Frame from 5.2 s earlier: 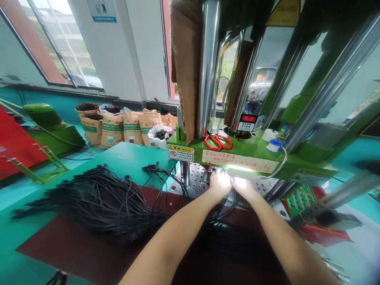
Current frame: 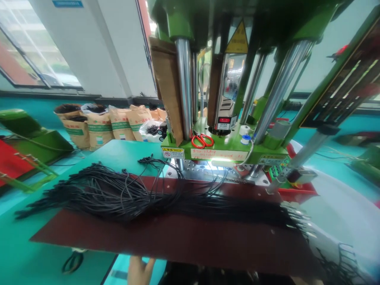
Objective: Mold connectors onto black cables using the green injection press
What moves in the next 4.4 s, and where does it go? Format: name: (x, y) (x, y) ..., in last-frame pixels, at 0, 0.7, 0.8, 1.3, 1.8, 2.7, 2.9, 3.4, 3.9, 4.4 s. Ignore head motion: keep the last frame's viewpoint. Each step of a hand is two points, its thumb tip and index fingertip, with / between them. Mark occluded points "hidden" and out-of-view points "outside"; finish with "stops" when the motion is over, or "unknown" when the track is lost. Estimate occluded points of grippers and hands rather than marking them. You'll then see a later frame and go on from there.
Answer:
bunch of black cables: hidden hidden hidden hidden (243, 205) (248, 202) (253, 203) (260, 224) (243, 232) (258, 238)
left hand: (154, 249)/(148, 247) (153, 247)/(147, 247) (153, 252)/(144, 250) (232, 211)/(235, 203) (243, 202)/(241, 203) (244, 196)/(237, 202) (247, 200)/(241, 206) (250, 230)/(243, 244) (256, 241)/(252, 245) (264, 241)/(264, 249)
right hand: (293, 252)/(294, 243) (285, 259)/(288, 242) (287, 263)/(288, 245) (293, 266)/(291, 255) (319, 276)/(317, 253) (278, 209)/(267, 208) (288, 211)/(282, 203) (282, 202)/(273, 197) (243, 220)/(235, 208) (258, 198)/(243, 201)

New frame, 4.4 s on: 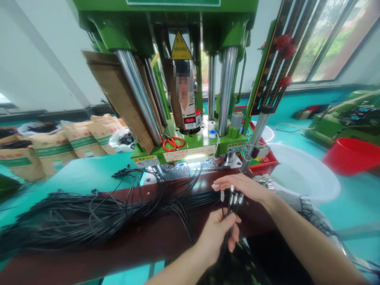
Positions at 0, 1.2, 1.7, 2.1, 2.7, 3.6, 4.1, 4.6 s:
metal connector fixture bar: (216, 169) (216, 169) (216, 169) (216, 169) (214, 169) (235, 187) (233, 183) (233, 180)
bunch of black cables: (230, 211) (174, 270) (231, 211) (233, 213) (216, 192) (226, 204) (226, 203) (221, 201)
left hand: (235, 211)/(237, 218) (175, 274)/outside (237, 198)/(243, 206) (241, 196)/(247, 208) (218, 181)/(221, 187) (238, 197)/(232, 202) (238, 199)/(232, 203) (227, 188)/(226, 195)
right hand: (225, 178)/(215, 184) (250, 175)/(251, 179) (235, 196)/(235, 195) (232, 195)/(220, 183) (225, 170)/(220, 167) (240, 189)/(233, 188) (241, 191)/(235, 186) (241, 191)/(238, 185)

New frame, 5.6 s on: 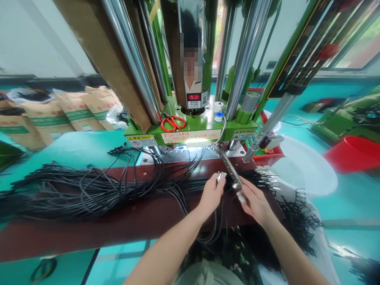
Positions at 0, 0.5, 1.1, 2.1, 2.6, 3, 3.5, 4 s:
metal connector fixture bar: (232, 173) (225, 173) (227, 174) (225, 179) (225, 178) (223, 180) (222, 180) (226, 185)
bunch of black cables: (221, 194) (220, 198) (220, 199) (219, 201) (220, 200) (219, 201) stops
left hand: (224, 177)/(223, 182) (228, 183)/(224, 190) (224, 178)/(220, 183) (216, 172)/(212, 179) (218, 174)/(212, 180) (214, 172)/(210, 179) (211, 170)/(207, 182) (212, 172)/(209, 182)
right hand: (241, 183)/(238, 177) (236, 188)/(231, 179) (239, 186)/(233, 179) (238, 188)/(232, 181) (238, 187)/(231, 181) (236, 191)/(229, 182) (237, 190)/(230, 183) (239, 196)/(231, 185)

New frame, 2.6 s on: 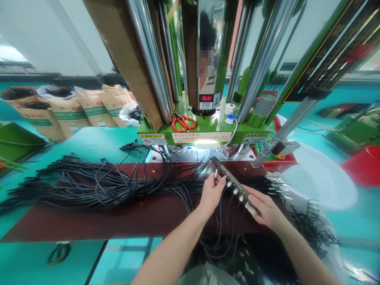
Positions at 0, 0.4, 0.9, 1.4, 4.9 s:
metal connector fixture bar: (234, 183) (231, 185) (231, 184) (234, 191) (212, 170)
bunch of black cables: (201, 163) (201, 163) (201, 163) (201, 163) (203, 153)
bunch of black cables: (226, 204) (225, 205) (222, 207) (222, 206) (216, 187)
left hand: (226, 178)/(220, 183) (223, 176)/(218, 182) (220, 173)/(215, 186) (221, 175)/(217, 186) (207, 142)/(209, 143)
right hand: (248, 193)/(239, 186) (245, 197)/(237, 187) (246, 196)/(238, 188) (248, 202)/(239, 191) (216, 131)/(215, 130)

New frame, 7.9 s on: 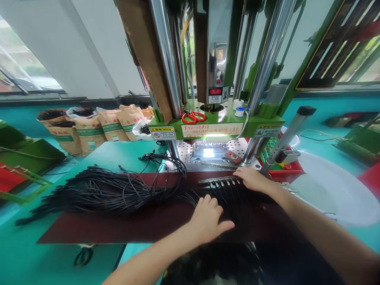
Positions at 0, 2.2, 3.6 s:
bunch of black cables: (224, 199) (215, 168) (217, 167)
left hand: (234, 223)/(224, 217) (206, 152)/(204, 149) (206, 150)/(205, 148)

